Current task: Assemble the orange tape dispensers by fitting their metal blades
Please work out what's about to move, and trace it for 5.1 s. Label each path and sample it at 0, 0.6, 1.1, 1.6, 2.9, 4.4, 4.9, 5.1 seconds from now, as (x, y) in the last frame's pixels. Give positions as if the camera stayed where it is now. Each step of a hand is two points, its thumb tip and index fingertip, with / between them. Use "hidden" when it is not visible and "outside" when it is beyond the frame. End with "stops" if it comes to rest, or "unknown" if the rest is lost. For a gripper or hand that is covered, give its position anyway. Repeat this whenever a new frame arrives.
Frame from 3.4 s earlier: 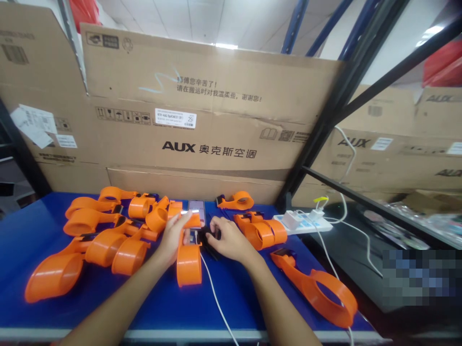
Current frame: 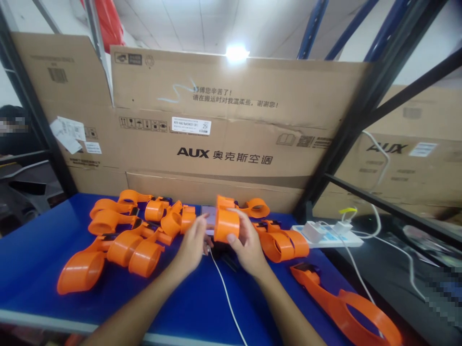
orange tape dispenser: (226, 220) (202, 218) (192, 217) (190, 216) (189, 224) (187, 219) stops
orange tape dispenser: (156, 210) (158, 206) (154, 198) (151, 183) (176, 198) (216, 223) (215, 245) (211, 245)
black plastic blade cover: hidden hidden hidden (162, 177) (189, 186) (230, 204) (222, 210) (214, 210)
left hand: (205, 221)/(211, 214) (165, 205)/(158, 196) (161, 198)/(160, 192) (157, 181)/(156, 172) (183, 198)/(184, 187) (215, 228)/(214, 213) (212, 220)/(213, 216) (206, 220)/(207, 219)
right hand: (226, 233)/(228, 210) (204, 226)/(207, 206) (195, 219)/(194, 206) (194, 221)/(192, 206) (185, 238)/(185, 216) (226, 208)/(229, 199) (222, 222)/(228, 204) (223, 224)/(221, 221)

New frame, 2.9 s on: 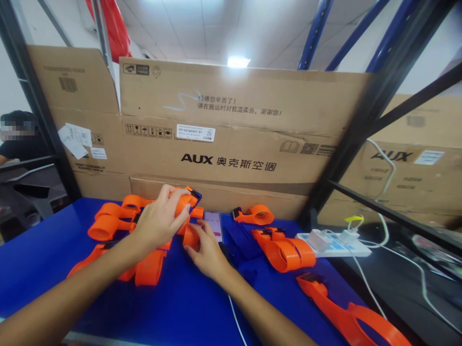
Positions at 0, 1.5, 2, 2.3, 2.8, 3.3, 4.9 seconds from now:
orange tape dispenser: (180, 205) (220, 231) (220, 253) (216, 253) (213, 261) (217, 265) (206, 256)
black plastic blade cover: (194, 193) (234, 211) (226, 217) (218, 217) (216, 223) (217, 226) (206, 215)
left hand: (188, 206)/(188, 194) (220, 237)/(219, 220) (216, 228)/(217, 223) (211, 227)/(211, 226) (212, 229)/(212, 228) (216, 233)/(216, 232) (200, 221)/(202, 231)
right hand: (189, 245)/(189, 223) (230, 215)/(233, 206) (227, 230)/(231, 211) (227, 231)/(225, 228) (223, 236)/(222, 239) (226, 242)/(230, 250) (253, 230)/(249, 214)

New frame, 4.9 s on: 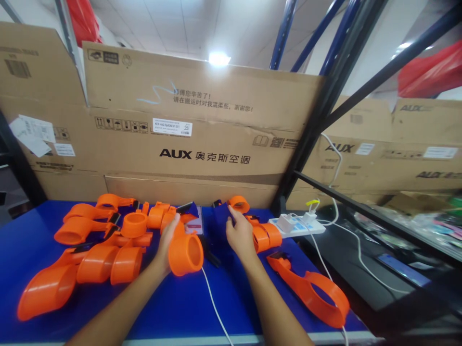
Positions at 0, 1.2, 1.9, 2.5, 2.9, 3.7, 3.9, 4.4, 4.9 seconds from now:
orange tape dispenser: (185, 246) (195, 256) (195, 262) (189, 256) (194, 258) (190, 260) (195, 267) (189, 269) (189, 263)
black plastic blade cover: (185, 208) (196, 219) (195, 223) (192, 219) (190, 222) (189, 222) (193, 227) (193, 228) (190, 224)
left hand: (179, 213)/(182, 224) (195, 224)/(195, 227) (196, 225)/(196, 223) (189, 218)/(192, 220) unknown
right hand: (230, 218)/(226, 204) (205, 228)/(204, 212) (205, 231)/(201, 217) (199, 232)/(197, 214) (204, 234)/(197, 218) (201, 234)/(198, 219) (203, 234)/(200, 222) (215, 222)/(211, 223) (217, 233)/(214, 229)

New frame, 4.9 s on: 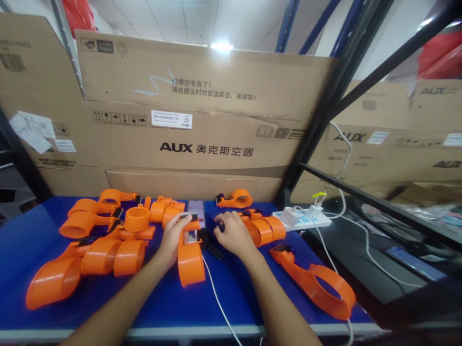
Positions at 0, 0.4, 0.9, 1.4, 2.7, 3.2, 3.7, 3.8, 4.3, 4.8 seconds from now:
orange tape dispenser: (191, 256) (194, 260) (180, 249) (177, 247) (187, 258) (186, 260) (179, 252) (177, 250) (187, 249) (196, 223)
small metal blade: hidden hidden hidden hidden (196, 218) (204, 218) (208, 256) (210, 257) (217, 263) (217, 263)
black plastic blade cover: (191, 217) (196, 222) (206, 215) (209, 230) hidden hidden hidden hidden hidden hidden
left hand: (192, 215)/(193, 215) (197, 219)/(198, 220) (179, 205)/(185, 217) (175, 202)/(178, 213) (187, 212)/(189, 222) (191, 216)/(189, 217) unknown
right hand: (219, 226)/(216, 223) (206, 226)/(199, 215) (211, 218)/(208, 213) (209, 233)/(207, 229) (204, 220)/(200, 220) (209, 217)/(209, 220) (212, 258)/(213, 254) (213, 257)/(214, 252) (200, 253)/(194, 228) (204, 232)/(201, 210)

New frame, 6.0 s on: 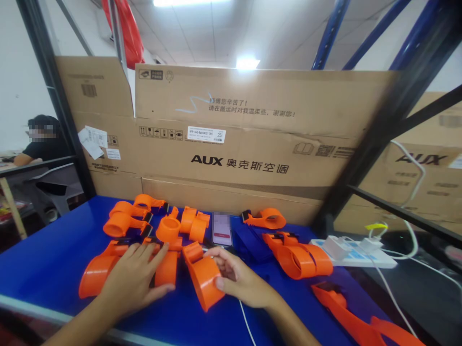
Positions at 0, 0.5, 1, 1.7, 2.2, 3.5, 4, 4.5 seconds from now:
orange tape dispenser: (204, 276) (183, 279) (174, 273) (162, 267) stops
orange tape dispenser: (141, 258) (131, 239) (165, 257) (219, 243) (225, 267) (219, 274) (223, 273) (224, 270)
left hand: (169, 283)/(170, 247) (158, 240)/(150, 219) (187, 265)/(187, 244) (241, 278)/(243, 249) (227, 233)/(225, 226) (221, 234)/(221, 231) stops
right hand: (216, 281)/(206, 258) (187, 289)/(187, 260) (180, 267)/(178, 248) (226, 230)/(227, 220) (229, 239)/(231, 223) (228, 251)/(228, 254) (232, 246)/(234, 255) (236, 244)/(234, 251)

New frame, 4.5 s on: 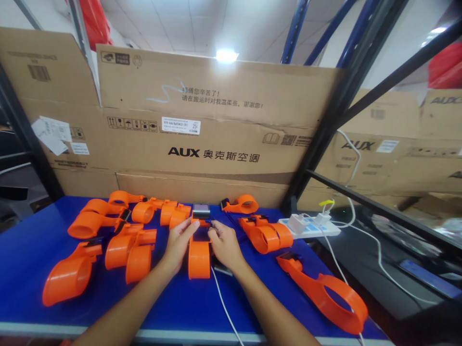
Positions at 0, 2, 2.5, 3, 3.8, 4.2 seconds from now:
orange tape dispenser: (199, 252) (188, 255) (199, 251) (202, 262) (200, 262) (199, 259)
left hand: (199, 221)/(200, 216) (193, 219)/(193, 228) (199, 221)/(200, 220) (203, 225)/(203, 223) (201, 223)/(202, 223) (197, 220)/(197, 225)
right hand: (212, 228)/(210, 235) (233, 216)/(226, 209) (211, 228)/(210, 209) (209, 232)/(206, 215) stops

